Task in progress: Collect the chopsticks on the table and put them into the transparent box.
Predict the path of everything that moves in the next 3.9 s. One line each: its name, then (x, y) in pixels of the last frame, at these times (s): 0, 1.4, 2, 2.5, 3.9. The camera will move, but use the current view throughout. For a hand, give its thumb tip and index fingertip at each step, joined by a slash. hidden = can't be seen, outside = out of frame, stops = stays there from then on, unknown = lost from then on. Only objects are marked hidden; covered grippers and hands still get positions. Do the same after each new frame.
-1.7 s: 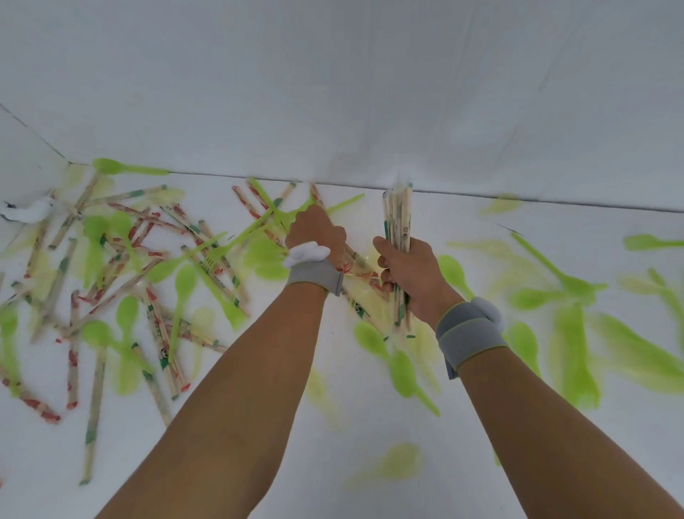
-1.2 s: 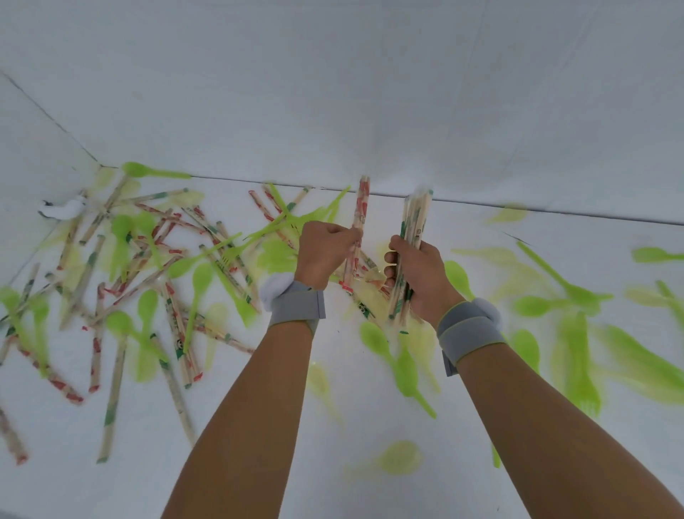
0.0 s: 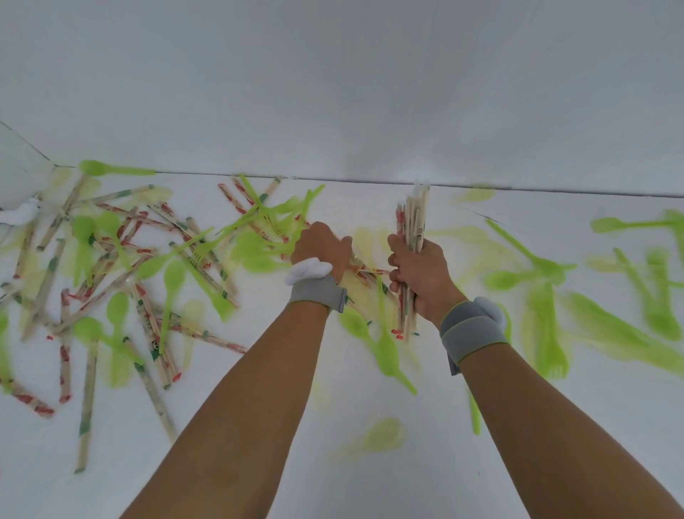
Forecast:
large bundle of wrapped chopsticks: (409, 262) (415, 257) (412, 259) (404, 265) (360, 274)
pale wrapped chopsticks: (358, 268) (405, 263) hidden hidden hidden
red-printed wrapped chopsticks: hidden (332, 266) (346, 270) (332, 271) (345, 276)
left hand: (346, 237)/(331, 247) (395, 227)/(398, 240) (331, 235)/(323, 246) (343, 257)/(317, 274) (337, 262)/(341, 271)
right hand: (390, 236)/(392, 245) (414, 212)/(389, 244) (391, 229)/(391, 237) (381, 237)/(384, 247) (342, 249)/(337, 260)

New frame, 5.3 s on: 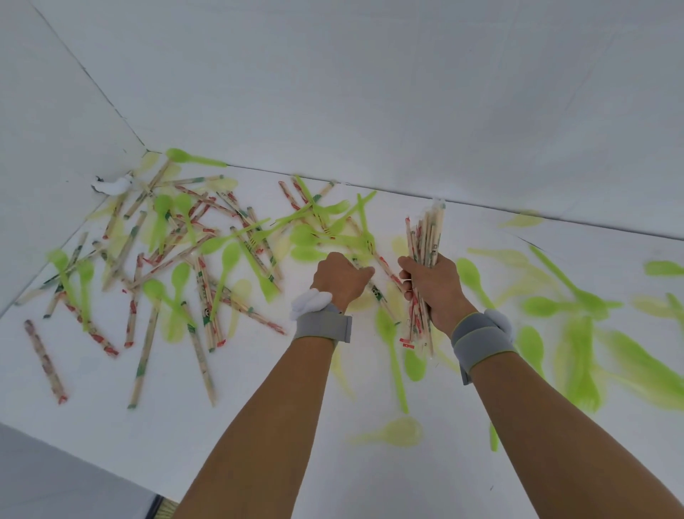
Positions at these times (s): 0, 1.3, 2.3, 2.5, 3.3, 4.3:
large bundle of wrapped chopsticks: (422, 276) (447, 290) (444, 294) (433, 289) (402, 267) (365, 228)
green-printed wrapped chopsticks: (374, 291) (431, 301) hidden hidden hidden hidden
red-printed wrapped chopsticks: (377, 256) (377, 256) (405, 257) (419, 278) hidden hidden
left hand: (371, 268)/(355, 281) (422, 272)/(416, 293) (399, 277)/(387, 297) (408, 294)/(395, 312) (328, 243)/(330, 250) (323, 196)/(303, 195)
right hand: (401, 261)/(405, 262) (435, 269)/(431, 268) (430, 270)/(428, 273) (422, 261)/(415, 263) (383, 249)/(385, 248) (347, 210)/(351, 212)

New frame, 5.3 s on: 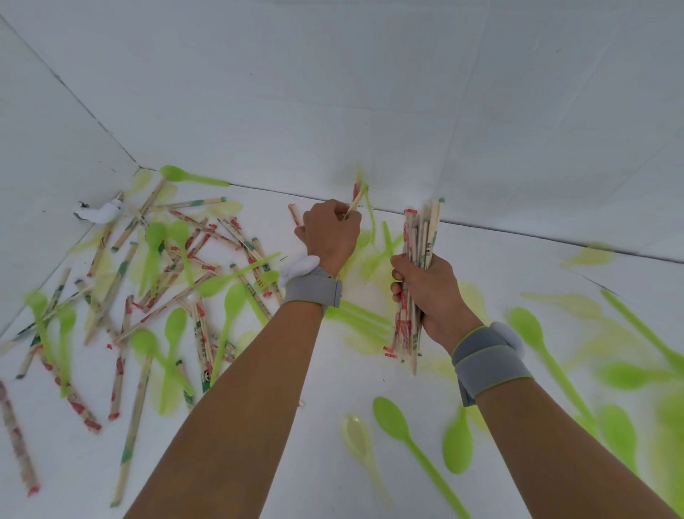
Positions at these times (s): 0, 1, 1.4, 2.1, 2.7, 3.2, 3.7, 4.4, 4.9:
large bundle of wrapped chopsticks: (415, 284) (438, 295) (436, 306) (434, 314) (408, 298) (399, 283) (395, 286) (365, 318) (352, 322)
small bunch of wrapped chopsticks: (344, 219) (411, 269) (417, 292) (412, 299) hidden hidden hidden hidden hidden
red-printed wrapped chopsticks: (307, 235) (307, 235) (307, 235) (307, 235) (307, 235) (308, 239) (347, 208) (360, 293) hidden
green-printed wrapped chopsticks: hidden hidden hidden hidden hidden hidden hidden (260, 307) (256, 286)
green plastic spoon: (369, 214) (396, 208) stops
left hand: (351, 211)/(351, 209) (414, 254)/(415, 258) (420, 268)/(419, 273) (417, 275)/(415, 278) (383, 267)/(370, 267) (322, 267)/(317, 275) (334, 261)/(328, 246) (330, 353)/(341, 338) (276, 302)/(273, 306)
right hand: (393, 260)/(398, 262) (426, 256)/(415, 255) (429, 268)/(411, 270) (424, 273)/(411, 273) (390, 259)/(382, 265) (382, 257)/(379, 256) (372, 249)/(373, 255) (336, 284)/(337, 288) (320, 291)/(329, 294)

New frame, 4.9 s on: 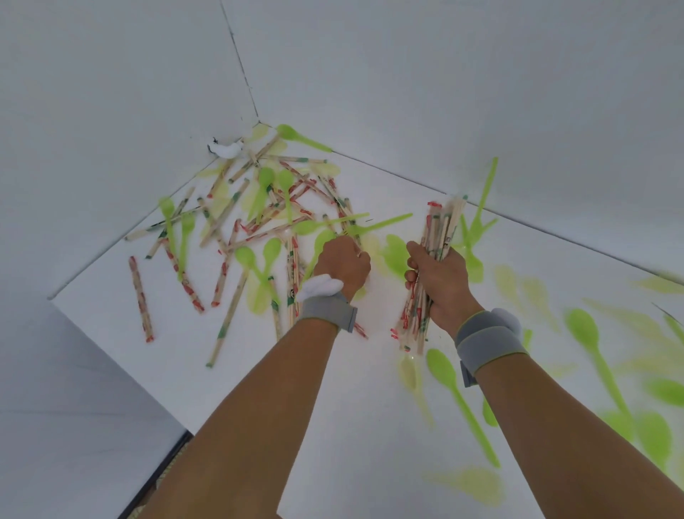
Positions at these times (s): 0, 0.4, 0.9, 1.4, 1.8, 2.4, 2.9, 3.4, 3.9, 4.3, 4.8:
large bundle of wrapped chopsticks: (430, 276) (421, 271) (443, 266) (435, 261) (422, 256) (426, 253) (433, 252) (434, 255) (433, 260) (443, 268) (440, 277)
green-printed wrapped chopsticks: (353, 230) (370, 230) (426, 206) (425, 233) hidden hidden hidden hidden hidden hidden hidden
red-printed wrapped chopsticks: hidden hidden (342, 208) (342, 208) (342, 208) (382, 210) (389, 201) (389, 201) (399, 197) (439, 243) (434, 261)
green-printed wrapped chopsticks: hidden hidden hidden hidden (348, 166) (348, 166) (380, 164) (401, 175) (411, 168) (454, 212) (453, 255)
green plastic spoon: (378, 225) (384, 226) (421, 239) hidden hidden hidden hidden hidden hidden hidden hidden
left hand: (363, 250)/(356, 254) (365, 256)/(359, 262) (404, 247)/(405, 252) (406, 271)/(406, 277) (364, 237)/(360, 239) (372, 234)/(363, 236) (366, 192)/(357, 197) (373, 228)/(371, 226) (383, 225)/(376, 226) (421, 266)/(418, 276) (419, 278)/(416, 281)
right hand: (408, 245)/(416, 249) (400, 247)/(407, 251) (430, 236)/(430, 239) (421, 229)/(419, 231) (406, 230)/(411, 233) (409, 224)/(413, 228) (419, 224)/(423, 228) (419, 226)/(423, 230) (420, 231)/(423, 235) (442, 236)/(429, 236) (432, 241)/(425, 248)

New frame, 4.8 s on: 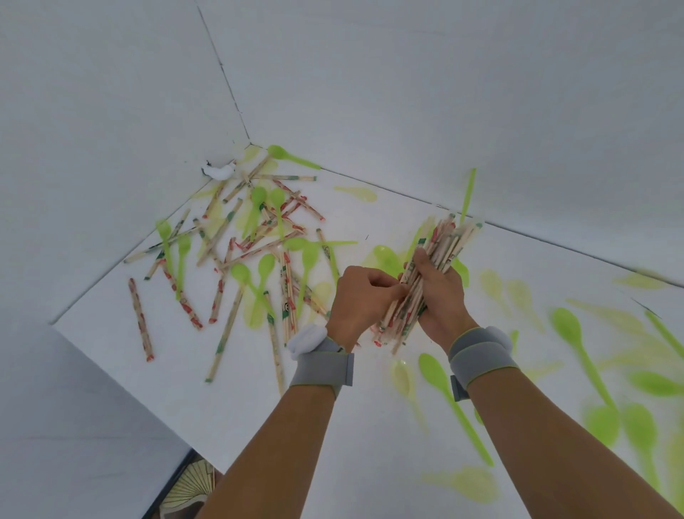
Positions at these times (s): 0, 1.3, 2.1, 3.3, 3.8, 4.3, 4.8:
large bundle of wrapped chopsticks: (426, 284) (400, 281) (424, 284) (374, 301) (343, 353) (348, 333) (373, 365)
green-printed wrapped chopsticks: (330, 260) (332, 265) (389, 263) hidden hidden hidden hidden
left hand: (406, 286)/(403, 289) (339, 266)/(325, 278) (382, 275)/(383, 282) (376, 358)/(357, 307) unknown
right hand: (416, 250)/(411, 257) (382, 265)/(388, 263) (402, 249)/(409, 258) (333, 310)/(344, 294) (308, 367)/(319, 360) (326, 347)/(339, 327) (361, 325)/(355, 333)

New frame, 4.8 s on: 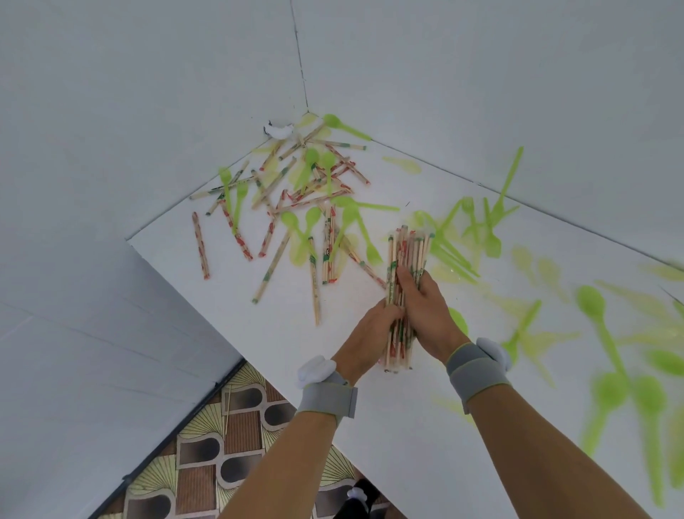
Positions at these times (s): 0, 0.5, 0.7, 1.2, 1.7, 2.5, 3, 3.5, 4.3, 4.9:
large bundle of wrapped chopsticks: (404, 300) (406, 292) (417, 293) (432, 294) (511, 337) outside hidden outside outside outside
small bundle of wrapped chopsticks: hidden (388, 284) (389, 285) (382, 283) (437, 298) outside outside outside outside outside
left hand: (399, 309)/(413, 307) (395, 294)/(401, 288) (403, 292)/(402, 285) (395, 291)/(403, 295) (445, 314)/(443, 325) outside outside outside outside outside
right hand: (399, 263)/(391, 273) (408, 260)/(401, 268) (408, 263)/(402, 266) (423, 267)/(423, 274) (490, 293)/(495, 306) outside unknown

